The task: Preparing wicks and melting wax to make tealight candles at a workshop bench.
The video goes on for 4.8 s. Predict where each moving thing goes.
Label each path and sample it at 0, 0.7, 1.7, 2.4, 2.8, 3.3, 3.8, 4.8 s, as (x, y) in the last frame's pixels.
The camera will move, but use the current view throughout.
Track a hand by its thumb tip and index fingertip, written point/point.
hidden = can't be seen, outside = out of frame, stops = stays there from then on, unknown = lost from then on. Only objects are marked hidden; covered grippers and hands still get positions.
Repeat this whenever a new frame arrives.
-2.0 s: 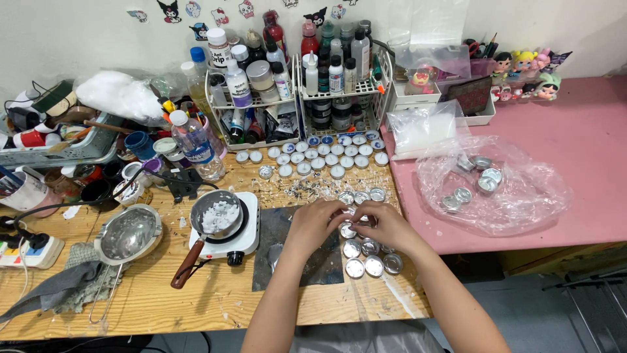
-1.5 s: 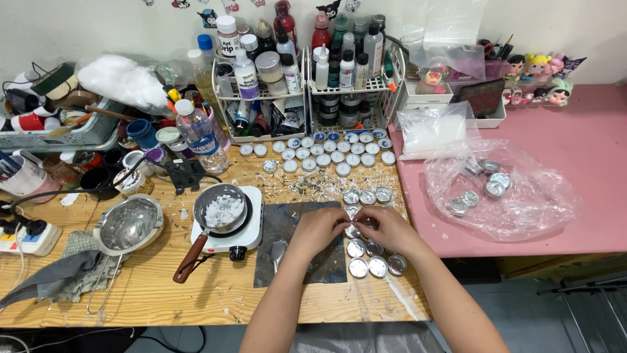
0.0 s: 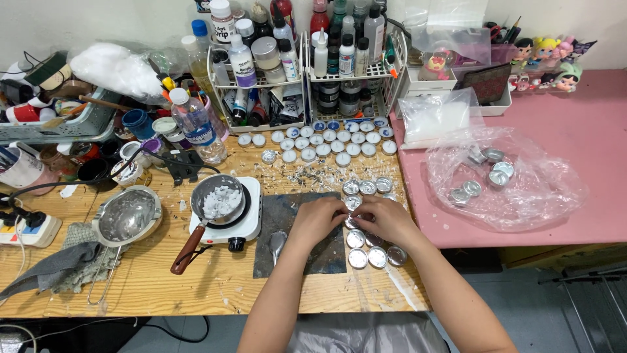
left hand: (345, 217)/(345, 211) (344, 218)/(342, 213) (324, 180)/(318, 175) (362, 207)/(364, 197) (365, 204)/(366, 194) (371, 211)/(371, 202) (370, 208)/(368, 199) (367, 212)/(363, 198)
right hand: (356, 222)/(357, 216) (356, 224)/(356, 218) (359, 217)/(363, 205) (365, 215)/(364, 200) (367, 213)/(367, 207) (376, 198)/(373, 197) (376, 201)/(372, 196) (381, 212)/(381, 206)

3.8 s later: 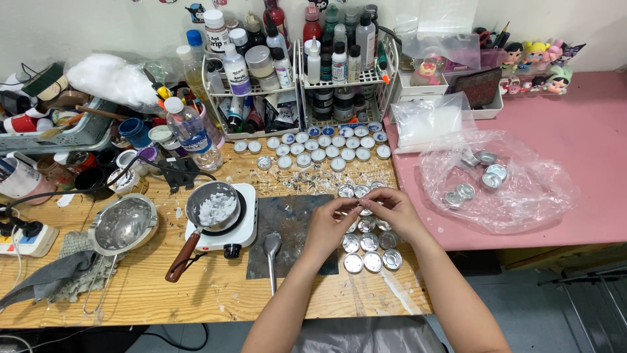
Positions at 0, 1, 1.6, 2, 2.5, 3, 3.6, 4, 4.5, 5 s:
short wick with metal tab: (360, 201) (363, 207) (364, 221) (362, 222) (362, 222) (366, 227) stops
short wick with metal tab: hidden hidden hidden hidden hidden hidden (307, 176) (353, 198) stops
left hand: (360, 211)/(358, 203) (357, 215)/(354, 202) (343, 205)/(341, 197) (341, 205)/(339, 199) (309, 196)/(308, 189) (307, 197)/(303, 189) (311, 185)/(305, 185) (346, 204)/(346, 196) (351, 206)/(351, 199) (351, 207)/(352, 200)
right hand: (366, 204)/(363, 200) (371, 215)/(371, 209) (366, 225)/(366, 219) (365, 225)/(365, 219) (364, 227)/(364, 220) (359, 229)/(365, 220) (361, 223)/(365, 216) (358, 210)/(357, 188) (360, 207)/(357, 197) (358, 210)/(356, 199)

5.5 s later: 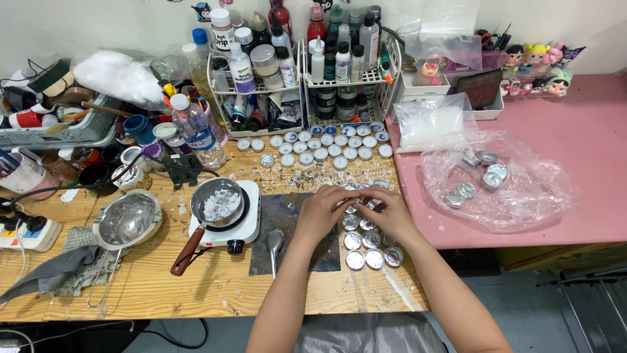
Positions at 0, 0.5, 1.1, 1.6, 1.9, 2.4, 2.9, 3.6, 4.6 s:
short wick with metal tab: (357, 198) (354, 198) (353, 201) (353, 224) (351, 236) (353, 238) stops
left hand: (353, 205)/(355, 195) (350, 203)/(351, 195) (351, 203)/(353, 192) (344, 192)/(346, 187) (345, 195)/(348, 188) (346, 196)/(347, 190) (311, 191)/(307, 182) (320, 179)/(318, 171) (358, 207)/(351, 204)
right hand: (358, 207)/(357, 193) (357, 206)/(357, 198) (358, 208)/(357, 199) (354, 229)/(353, 223) (354, 240)/(353, 233) (357, 242)/(356, 235) (354, 248)/(355, 235) (356, 244)/(358, 231) (364, 217)/(362, 206)

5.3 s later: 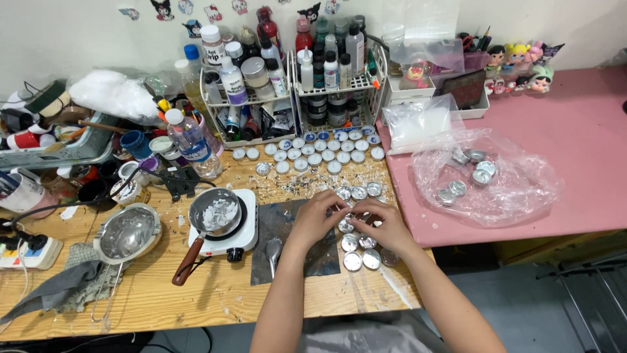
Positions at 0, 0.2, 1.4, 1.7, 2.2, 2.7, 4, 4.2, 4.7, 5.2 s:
short wick with metal tab: (350, 213) (354, 214) (363, 240) stops
short wick with metal tab: hidden hidden hidden hidden hidden hidden (348, 201) (350, 200) (356, 198) (360, 195)
left hand: (349, 212)/(344, 208) (357, 219)/(351, 214) (346, 210)/(341, 210) (345, 209)/(340, 209) (341, 207)/(338, 207) (308, 198)/(300, 185) (349, 199)/(350, 192) (347, 200)/(350, 193) (351, 200)/(351, 192) (355, 202)/(355, 194)
right hand: (352, 224)/(352, 212) (357, 223)/(355, 216) (366, 244)/(365, 237) (368, 243)/(367, 237) (368, 244)/(366, 238) (366, 246)/(363, 235) (350, 213)/(349, 205) (352, 211)/(350, 205) (360, 206)/(357, 200) (366, 202)/(363, 198)

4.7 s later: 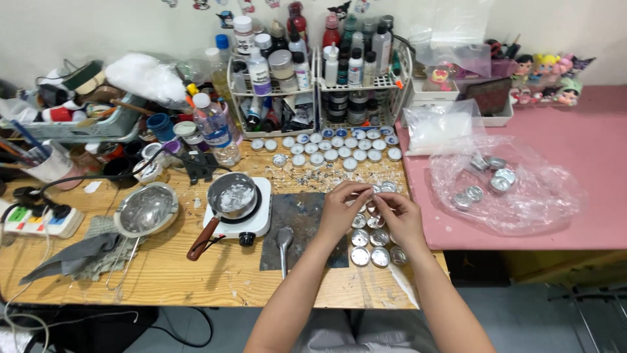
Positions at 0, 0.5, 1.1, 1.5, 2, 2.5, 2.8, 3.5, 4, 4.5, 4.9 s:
short wick with metal tab: (374, 193) (378, 190) (401, 181) (391, 186) (389, 187) hidden hidden hidden hidden hidden hidden
short wick with metal tab: hidden hidden hidden hidden hidden hidden hidden (353, 189) (367, 200) stops
left hand: (369, 193)/(370, 186) (373, 196)/(373, 189) (369, 205)/(369, 201) (367, 206)/(366, 200) (354, 199)/(352, 194) (322, 189)/(315, 176) (326, 184)/(323, 177) (351, 194)/(349, 189) (364, 203)/(364, 196) stops
right hand: (377, 202)/(374, 196) (383, 198)/(381, 195) (397, 183)/(403, 183) (391, 188)/(396, 186) (390, 188)/(395, 187) (384, 189)/(387, 185) (385, 190)/(387, 186) (378, 196)/(380, 188) (370, 208)/(369, 196) stops

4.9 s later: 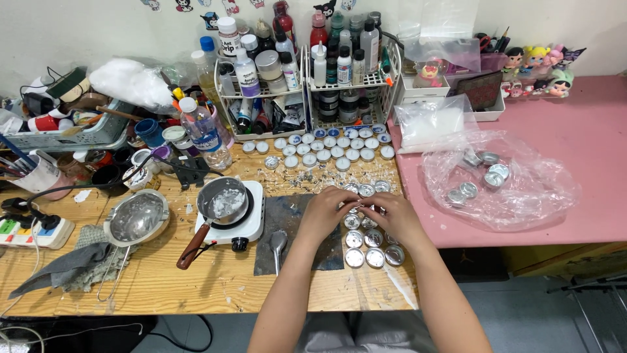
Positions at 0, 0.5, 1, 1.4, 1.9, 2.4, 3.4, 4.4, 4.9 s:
short wick with metal tab: (360, 203) (360, 199) (361, 200) (362, 198) (363, 199) (364, 195) (387, 201) stops
left hand: (358, 205)/(356, 198) (357, 202)/(356, 195) (359, 203)/(359, 194) (359, 200)/(361, 188) (359, 198)/(367, 200) (360, 198)/(364, 198) (351, 196)/(350, 195) (321, 188)/(317, 180) (320, 184)/(314, 183)
right hand: (361, 211)/(360, 202) (362, 208)/(360, 198) (364, 208)/(362, 200) (365, 209)/(362, 201) (366, 205)/(360, 194) (370, 199)/(368, 195) (389, 205)/(390, 200) (384, 205)/(389, 199) (387, 193)/(391, 190)

